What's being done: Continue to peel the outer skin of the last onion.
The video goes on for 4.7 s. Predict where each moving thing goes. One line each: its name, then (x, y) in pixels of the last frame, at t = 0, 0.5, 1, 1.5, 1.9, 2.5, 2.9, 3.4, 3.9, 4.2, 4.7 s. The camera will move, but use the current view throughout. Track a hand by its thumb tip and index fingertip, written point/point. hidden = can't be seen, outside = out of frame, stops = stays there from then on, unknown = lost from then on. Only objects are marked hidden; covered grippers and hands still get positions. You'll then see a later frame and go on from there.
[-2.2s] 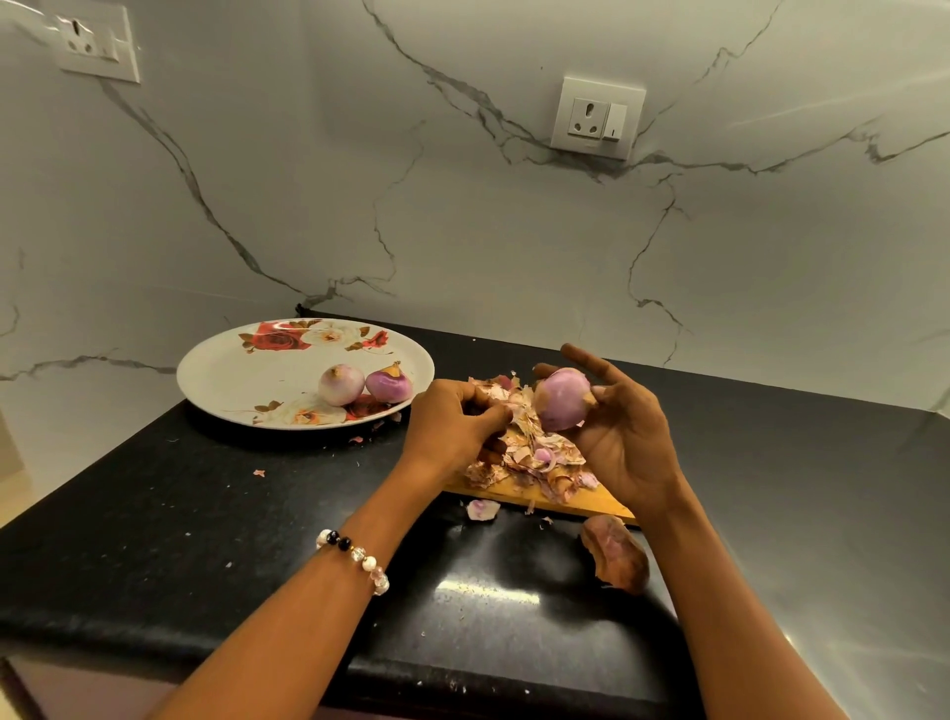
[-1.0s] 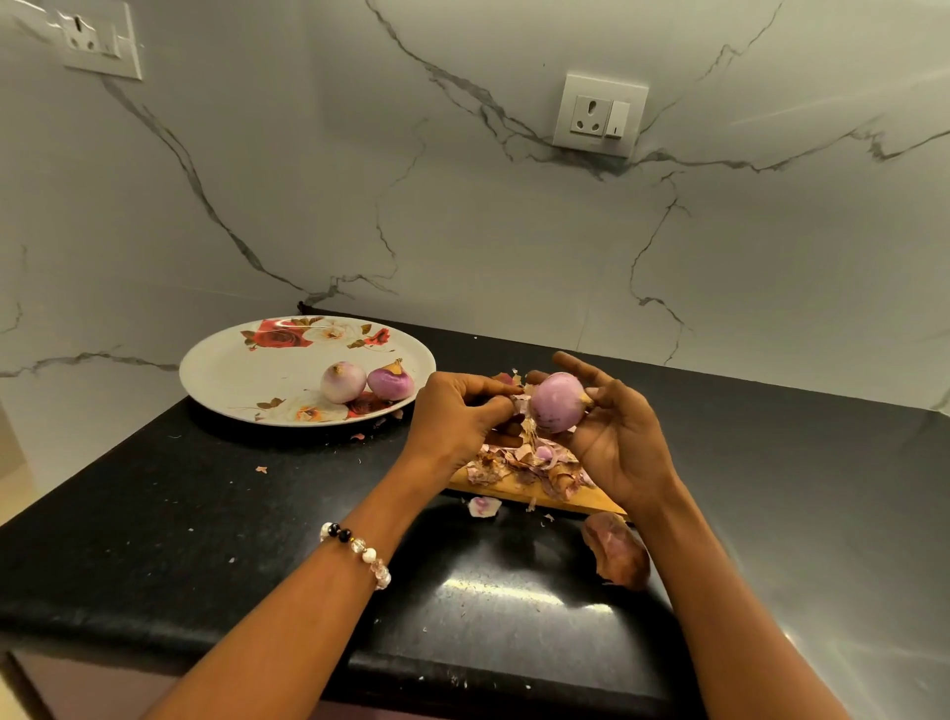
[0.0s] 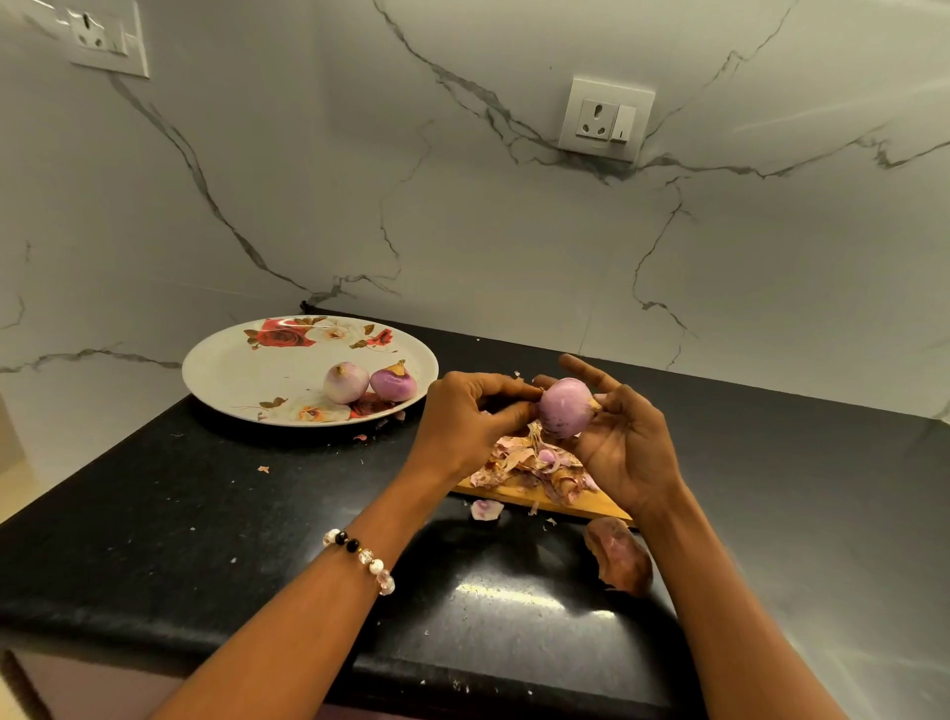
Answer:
purple onion: (567, 407) (575, 404) (559, 416) (537, 402) (542, 414) (545, 421) (541, 429) (545, 418) (540, 413) (547, 407) (551, 401)
left hand: (533, 406)/(536, 383) (549, 402)/(540, 383) (511, 391)/(516, 385) (530, 389)/(524, 356) (525, 412)/(523, 390) (524, 413)/(527, 392) (528, 430)/(531, 411) (520, 405)/(522, 391) (513, 411)/(513, 401) (501, 392)/(498, 394) (522, 391)/(525, 403)
right hand: (594, 387)/(560, 365) (601, 386)/(564, 356) (576, 396)/(560, 355) (553, 401)/(552, 363) (537, 439)/(537, 384) (544, 440)/(535, 389) (540, 448)/(528, 394) (545, 436)/(538, 386) (536, 434)/(539, 379) (545, 426)/(546, 376) (554, 418)/(553, 371)

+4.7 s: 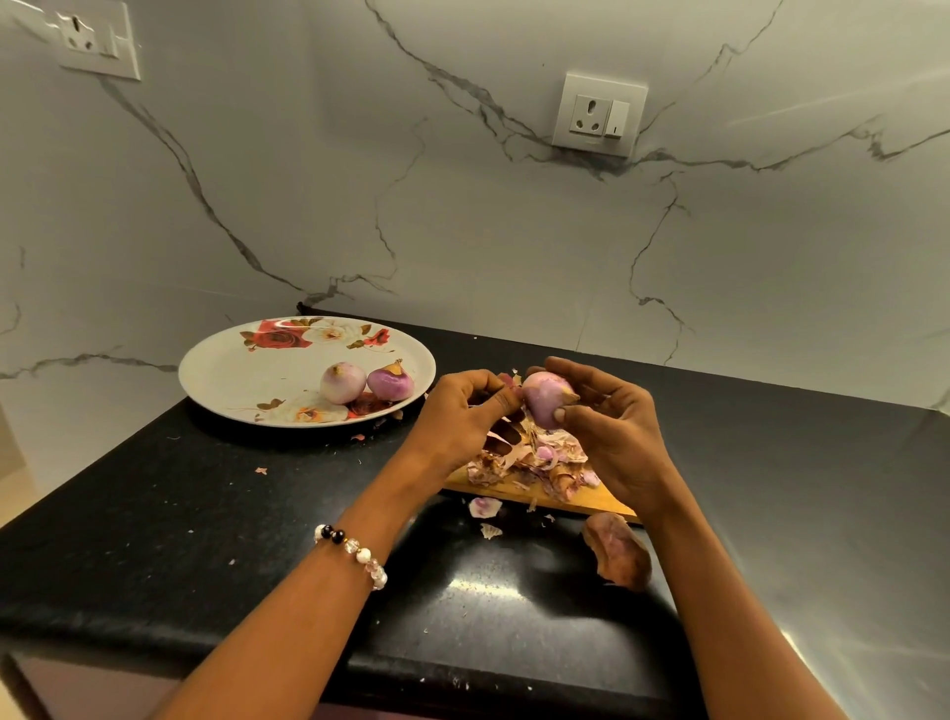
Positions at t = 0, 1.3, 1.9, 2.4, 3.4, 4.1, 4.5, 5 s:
purple onion: (548, 398) (540, 421) (542, 421) (545, 412) (533, 426) (536, 416) stops
left hand: (519, 388)/(522, 401) (521, 418)/(526, 385) (519, 416)/(522, 389) (522, 404)/(520, 389) (503, 417)/(517, 388) (498, 407)/(512, 380) (517, 425)/(524, 388) (528, 401)/(520, 381)
right hand: (552, 415)/(549, 368) (544, 432)/(533, 379) (543, 433)/(535, 378) (551, 427)/(544, 371) (544, 448)/(546, 360) (547, 436)/(561, 355) stops

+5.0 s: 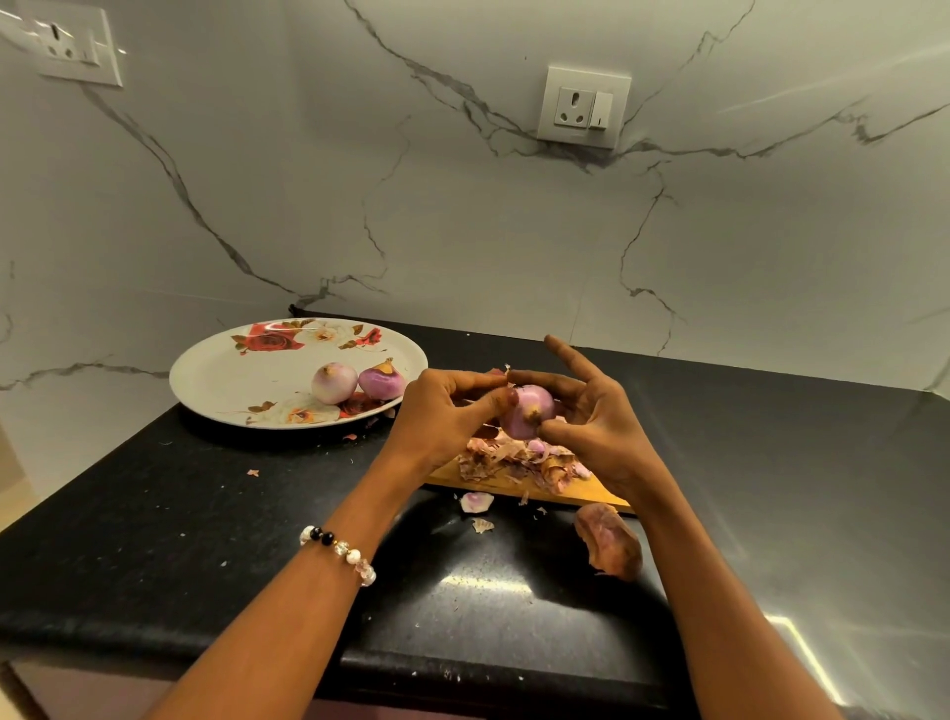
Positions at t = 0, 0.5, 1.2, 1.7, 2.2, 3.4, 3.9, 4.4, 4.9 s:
purple onion: (527, 411) (521, 421) (523, 421) (523, 413) (525, 412) (524, 405) (552, 380) (529, 401) (533, 394)
left hand: (515, 394)/(509, 376) (489, 406)/(498, 385) (493, 410)/(498, 393) (485, 375)/(490, 371) (494, 398)/(493, 387) (491, 394)/(487, 401) (502, 384)/(502, 374) (506, 408)/(516, 393) (510, 392)/(508, 378)
right hand: (531, 431)/(553, 344) (532, 446)/(543, 347) (533, 445)/(547, 345) (538, 435)/(557, 342) (534, 432)/(555, 340) (524, 423)/(569, 327) (569, 397)/(586, 332) (525, 416)/(570, 331) (531, 409)/(578, 330)

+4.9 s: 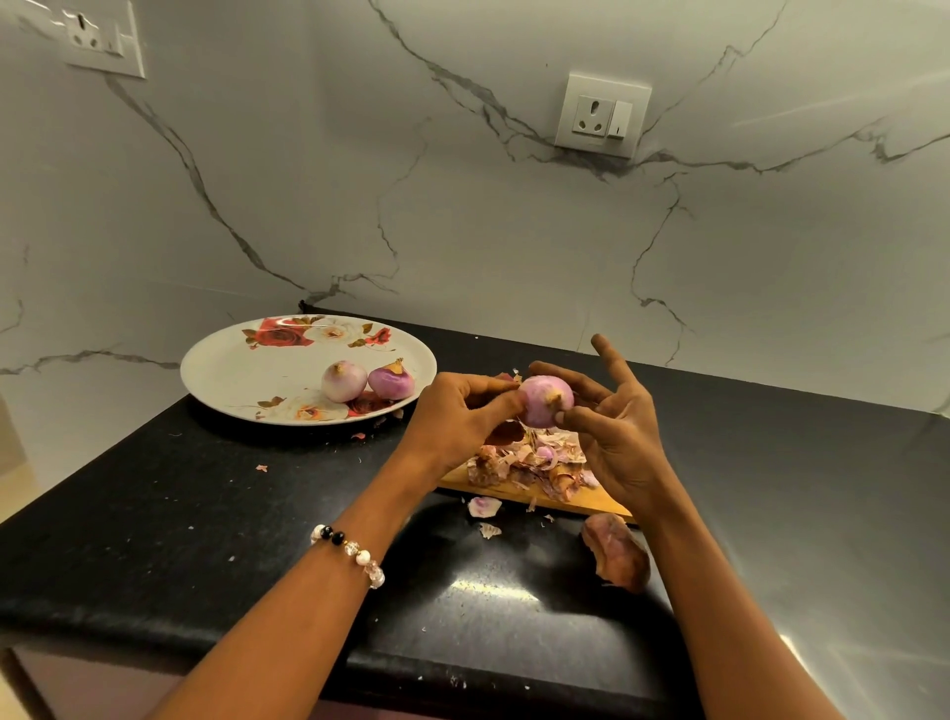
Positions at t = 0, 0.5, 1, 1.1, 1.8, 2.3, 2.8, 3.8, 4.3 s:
purple onion: (545, 401) (540, 404) (551, 393) (559, 387) (546, 397) (531, 405) (526, 405) (520, 417) (514, 417)
left hand: (522, 398)/(520, 383) (499, 410)/(509, 387) (496, 401)/(502, 388) (478, 400)/(496, 389) (527, 389)/(511, 367) (520, 392)/(515, 369) (525, 398)/(521, 370) (523, 410)/(525, 380) (519, 414)/(523, 384)
right hand: (543, 415)/(592, 339) (550, 416)/(588, 340) (563, 404)/(591, 345) (576, 392)/(590, 360) (566, 387)/(551, 377) (524, 428)/(531, 377) (517, 427)/(533, 386) (530, 418)/(536, 402) (532, 425)/(528, 416)

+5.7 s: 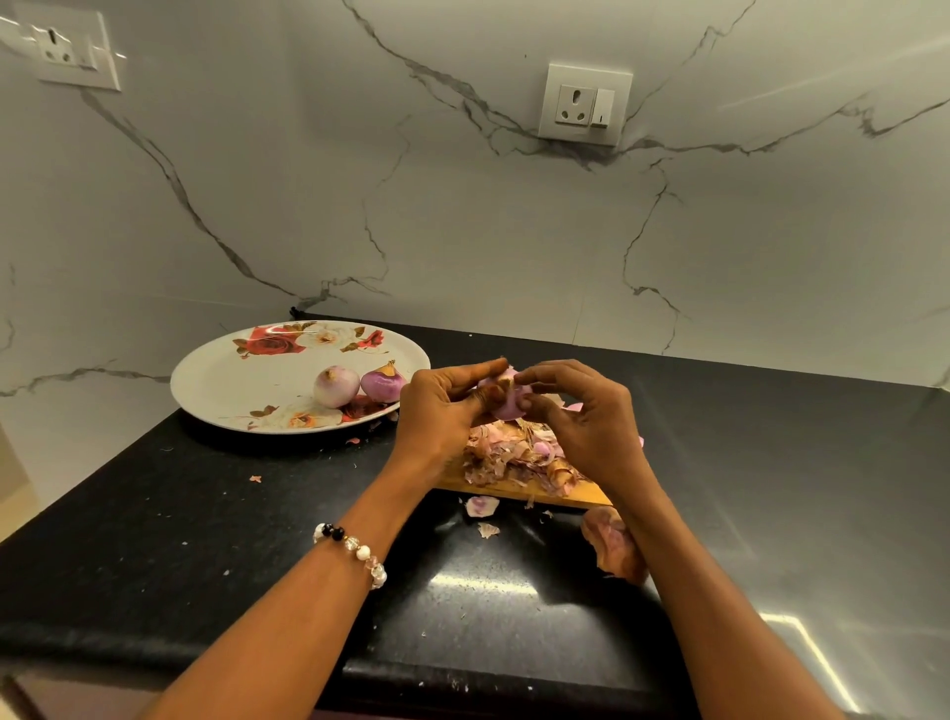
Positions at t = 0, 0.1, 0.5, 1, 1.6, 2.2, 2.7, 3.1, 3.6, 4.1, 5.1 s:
purple onion: (508, 395) (507, 398) (509, 415) (504, 391) (525, 401) (523, 406) (534, 397) (526, 398) (527, 394) (532, 400) (535, 381)
left hand: (502, 390)/(500, 359) (504, 393)/(500, 362) (508, 401)/(508, 370) (492, 384)/(494, 357) (516, 389)/(511, 361) (499, 404)/(503, 371) (516, 391)/(510, 369) (501, 387)/(498, 376) (487, 371)/(485, 371) (511, 390)/(505, 382) (485, 369)/(491, 359)
right hand: (523, 398)/(521, 374) (528, 397)/(524, 381) (539, 412)/(524, 402) (547, 400)/(541, 387) (500, 434)/(520, 364) (495, 437)/(518, 368) (502, 430)/(530, 365) (496, 429)/(524, 365) (498, 415)/(528, 343) (506, 424)/(529, 355) (513, 400)/(545, 337)

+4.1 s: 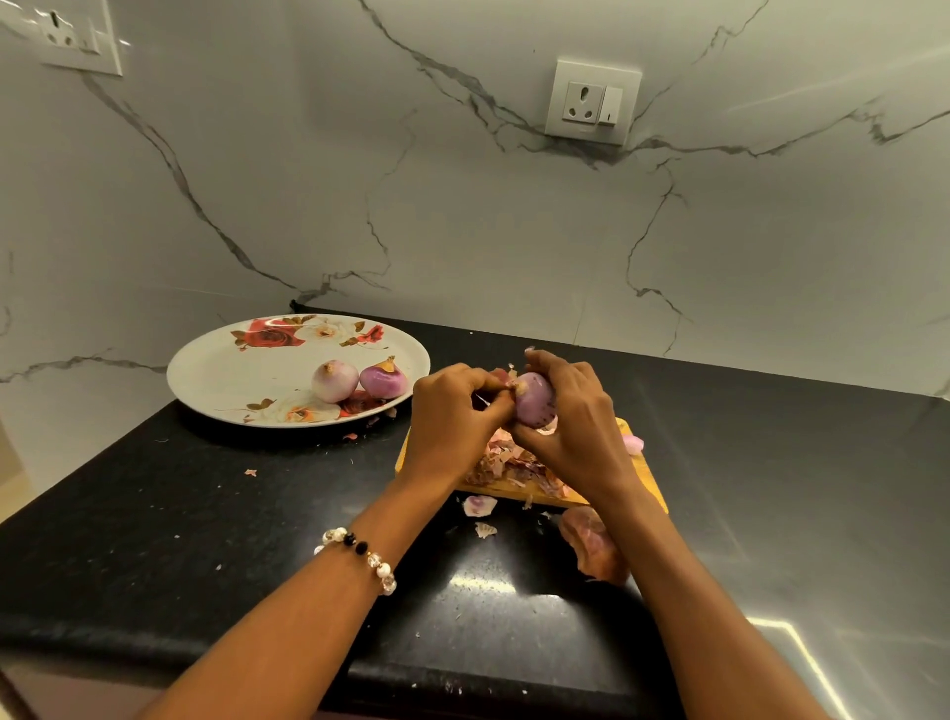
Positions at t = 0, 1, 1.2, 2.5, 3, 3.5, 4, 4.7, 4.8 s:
purple onion: (533, 399) (536, 380) (535, 390) (534, 394) (533, 394) (534, 407) (527, 403) (544, 390) (541, 392)
left hand: (512, 389)/(506, 381) (486, 367)/(492, 357) (512, 378)/(507, 362) (494, 379)/(487, 380) (493, 362)/(498, 354) (514, 391)/(513, 374) (501, 383)/(498, 377) (477, 379)/(488, 368) (485, 372)/(494, 365)
right hand: (506, 423)/(531, 353) (514, 399)/(547, 336) (508, 408)/(539, 340) (515, 414)/(546, 334) (524, 413)/(547, 333) (514, 421)/(542, 339) (509, 421)/(537, 337) (537, 411)/(562, 325) (529, 415)/(560, 326)

